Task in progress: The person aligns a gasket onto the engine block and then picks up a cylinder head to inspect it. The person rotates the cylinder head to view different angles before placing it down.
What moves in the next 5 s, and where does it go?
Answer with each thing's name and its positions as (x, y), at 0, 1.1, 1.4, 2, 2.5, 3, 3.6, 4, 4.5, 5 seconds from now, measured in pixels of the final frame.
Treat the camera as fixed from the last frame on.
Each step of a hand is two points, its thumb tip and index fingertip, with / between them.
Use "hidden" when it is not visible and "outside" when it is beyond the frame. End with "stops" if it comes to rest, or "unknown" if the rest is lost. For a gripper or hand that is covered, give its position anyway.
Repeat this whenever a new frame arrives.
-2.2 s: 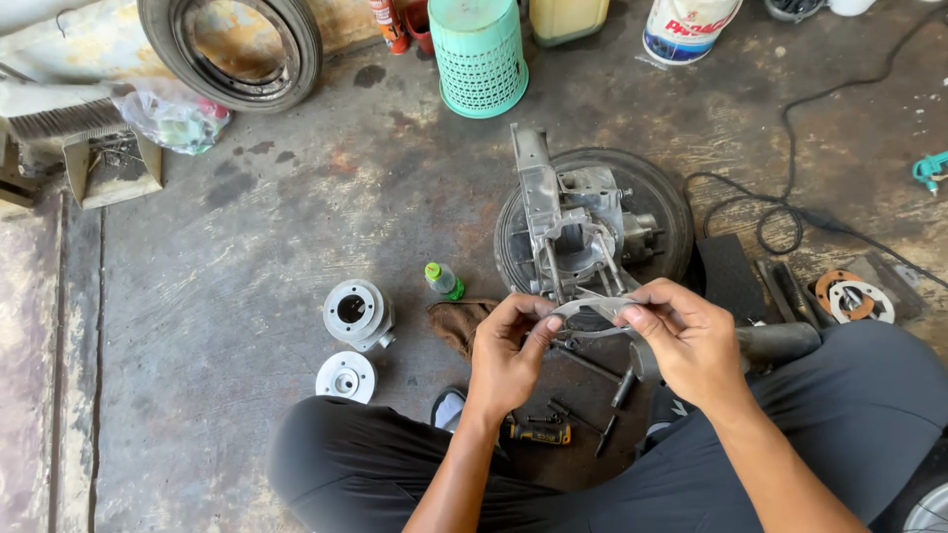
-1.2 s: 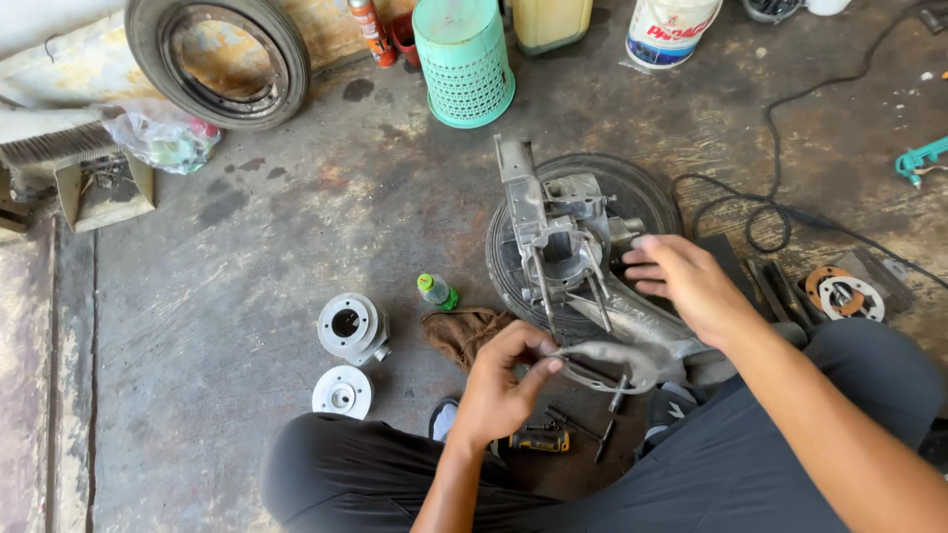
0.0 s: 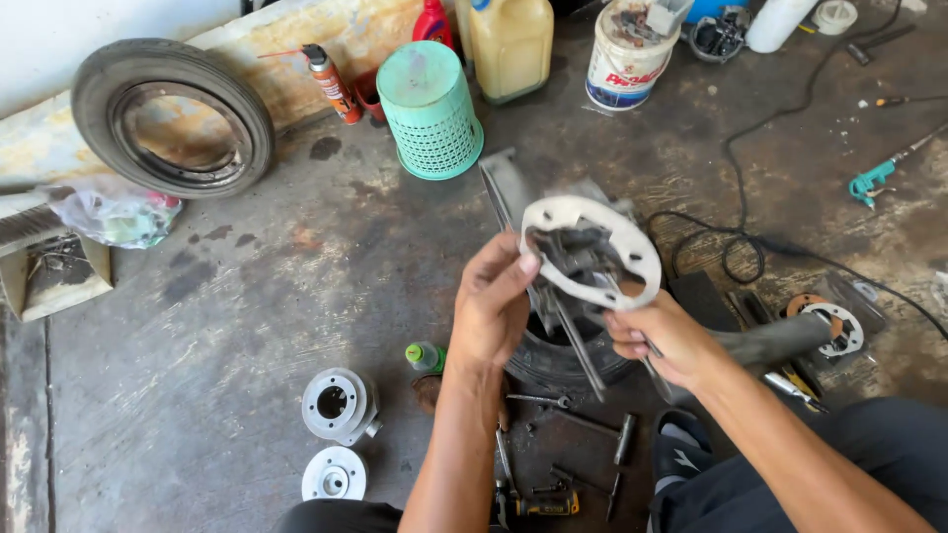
silver metal ring gasket: (590, 252) (475, 326) (417, 330) (406, 341) (445, 332) (452, 342) (508, 398) (513, 393) stops
finned metal engine cylinder: (339, 406) (339, 406) (339, 406) (339, 406) (342, 379) (367, 393) (484, 371) (491, 371) (483, 380) (485, 380)
grey engine crankcase with studs: (575, 264) (561, 231) stops
left hand: (537, 262)/(542, 252) (436, 323)/(442, 320) (389, 338)/(383, 334) (348, 341)/(360, 344) (380, 361)/(311, 379) (309, 433)/(329, 378) (420, 386)/(458, 337) (424, 386)/(457, 346) (420, 391)/(454, 345) (418, 389)/(453, 338)
right hand: (606, 324)/(608, 309) (607, 260)/(629, 234) (440, 312)/(451, 274) (429, 335)/(429, 339) (466, 325)/(462, 329) (486, 330)/(482, 295) (540, 371)/(524, 361) (507, 454)/(521, 346) (501, 448)/(529, 347) (514, 452)/(530, 346)

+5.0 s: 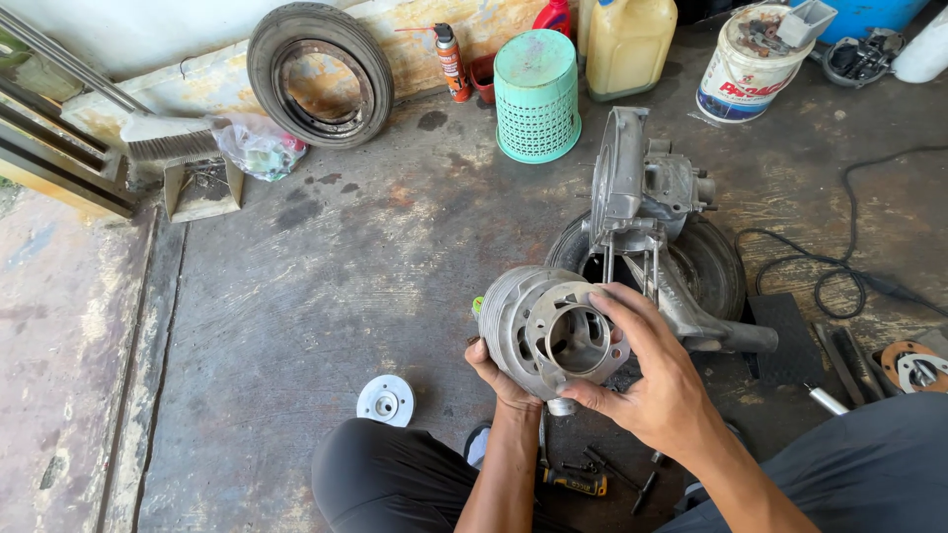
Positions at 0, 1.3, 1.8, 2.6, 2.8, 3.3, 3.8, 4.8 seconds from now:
silver metal ring gasket: (576, 338) (582, 327) (618, 317) (644, 360) (630, 348) (598, 358) stops
finned metal engine cylinder: (545, 330) (549, 326) (587, 324) (630, 367) (612, 360) (601, 369) stops
left hand: (475, 341)/(514, 304) (480, 343)/(514, 299) (503, 331)/(540, 297) (550, 348)/(547, 311) (545, 353)/(529, 321) (519, 345)/(536, 314) (563, 325)/(563, 330) (577, 319)/(565, 332)
right hand: (564, 394)/(597, 298) (563, 376)/(608, 295) (602, 378)/(644, 285) (625, 415)/(671, 325) (611, 398)/(657, 318) (631, 372)/(629, 330) (636, 348)/(629, 325) (628, 322)/(618, 322)

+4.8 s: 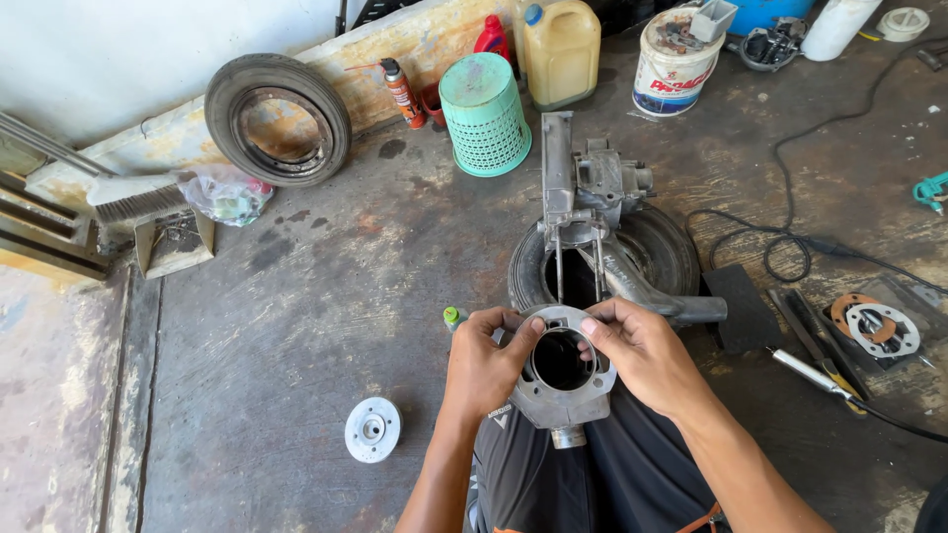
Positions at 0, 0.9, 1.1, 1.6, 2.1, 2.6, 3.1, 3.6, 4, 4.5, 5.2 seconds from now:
silver metal ring gasket: (564, 355) (565, 357) (563, 358) (565, 364) (563, 363) (561, 369) (560, 370) (558, 369) (559, 372) (561, 383) (565, 373)
finned metal engine cylinder: (561, 367) (563, 370) (562, 370) (560, 376) (561, 375) (559, 379) (555, 379) (554, 379) (552, 380) (557, 388) (558, 378)
left hand: (537, 326)/(529, 341) (534, 330)/(528, 346) (528, 334)/(527, 354) (530, 344)/(525, 356) (529, 341)/(525, 363) (530, 342)/(527, 367) (557, 412)/(505, 332) (551, 406)/(533, 343) (524, 385)/(524, 349) (518, 393)/(525, 352) (499, 376)/(521, 324)
right hand: (586, 323)/(578, 325) (585, 323)/(575, 325) (583, 324)/(574, 324) (581, 335)/(569, 334) (577, 330)/(568, 333) (578, 334)/(568, 339) (585, 404)/(575, 327) (584, 407)/(572, 322) (589, 353)/(573, 323) (591, 367)/(574, 341) (607, 363)/(600, 339)

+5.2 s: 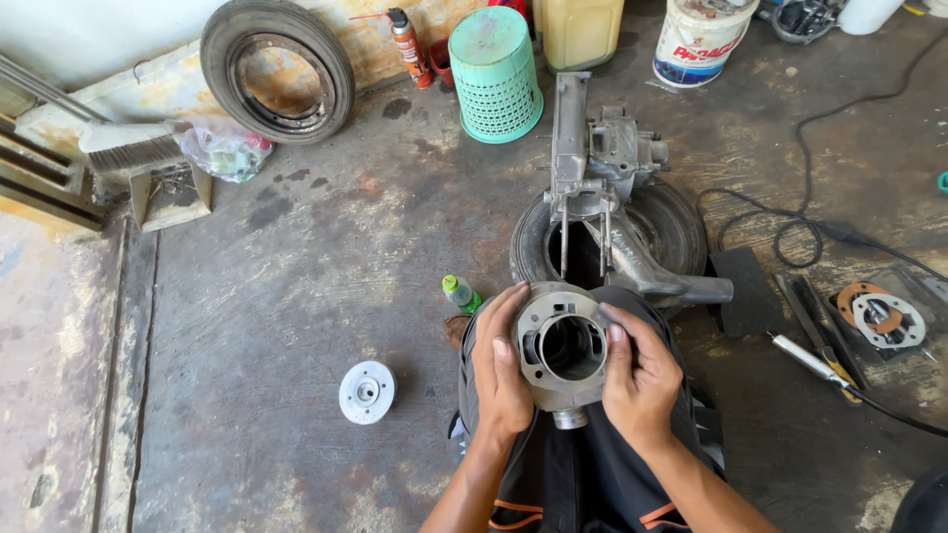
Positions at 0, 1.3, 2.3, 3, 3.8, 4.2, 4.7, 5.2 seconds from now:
left hand: (502, 340)/(527, 291) (534, 334)/(528, 349) (546, 367)/(528, 392) (544, 364)/(523, 385) (536, 315)/(524, 329) (537, 312)/(519, 329) (522, 330)/(509, 347) (537, 367)/(521, 384)
right hand: (612, 334)/(606, 310) (612, 338)/(615, 311) (615, 344)/(613, 311) (614, 344)/(614, 314) (600, 312)/(603, 321) (595, 312)/(600, 321) (606, 316)/(605, 319) (614, 353)/(609, 362)

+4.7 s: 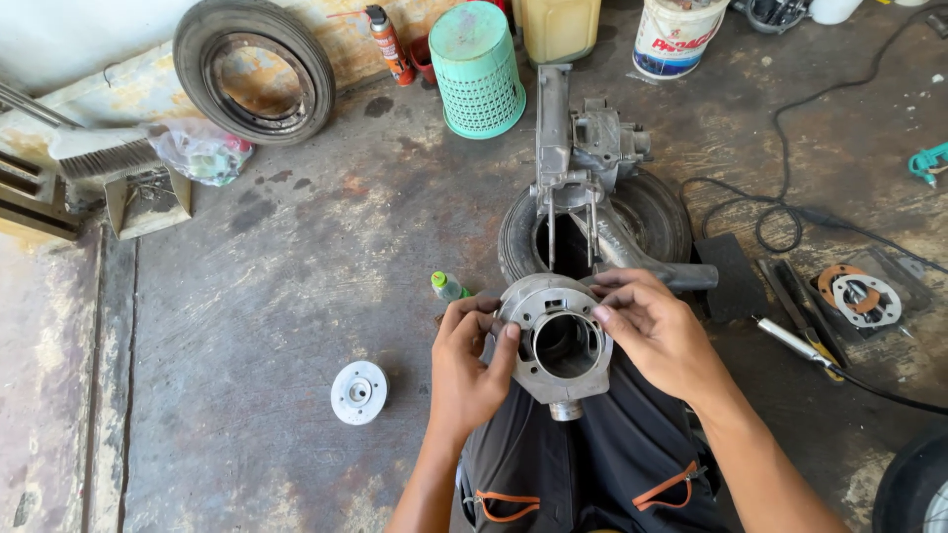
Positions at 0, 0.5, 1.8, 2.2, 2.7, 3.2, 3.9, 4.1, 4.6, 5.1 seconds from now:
left hand: (515, 327)/(503, 345) (531, 363)/(516, 381) (567, 388)/(524, 299) (567, 402)/(508, 306) (514, 357)/(511, 368) (525, 365)/(516, 380) (537, 378)/(525, 394) (525, 365)/(514, 382) (520, 352)/(506, 366) (522, 358)/(505, 379)
right hand: (599, 311)/(598, 314) (607, 348)/(603, 356) (579, 380)/(573, 289) (603, 392)/(605, 280) (600, 352)/(598, 354) (606, 344)/(598, 352) (610, 334)/(600, 325) (607, 340)/(599, 343) (605, 345)/(599, 350) (602, 353)/(602, 357)

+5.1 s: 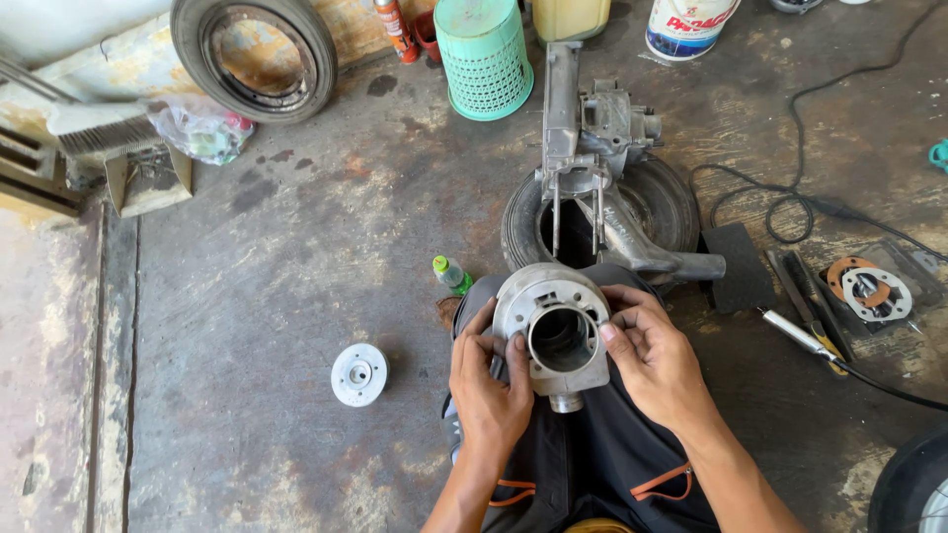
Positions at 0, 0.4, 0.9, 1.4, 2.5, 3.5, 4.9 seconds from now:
left hand: (522, 340)/(504, 361) (521, 341)/(496, 343) (517, 338)/(499, 303) (575, 375)/(509, 305) (533, 322)/(531, 267) (530, 345)/(533, 294) (548, 382)/(535, 301)
right hand: (602, 335)/(602, 339) (605, 342)/(604, 341) (602, 345)/(603, 351) (606, 347)/(608, 352) (581, 324)/(575, 281) (598, 353)/(611, 330) (609, 377)/(615, 296)

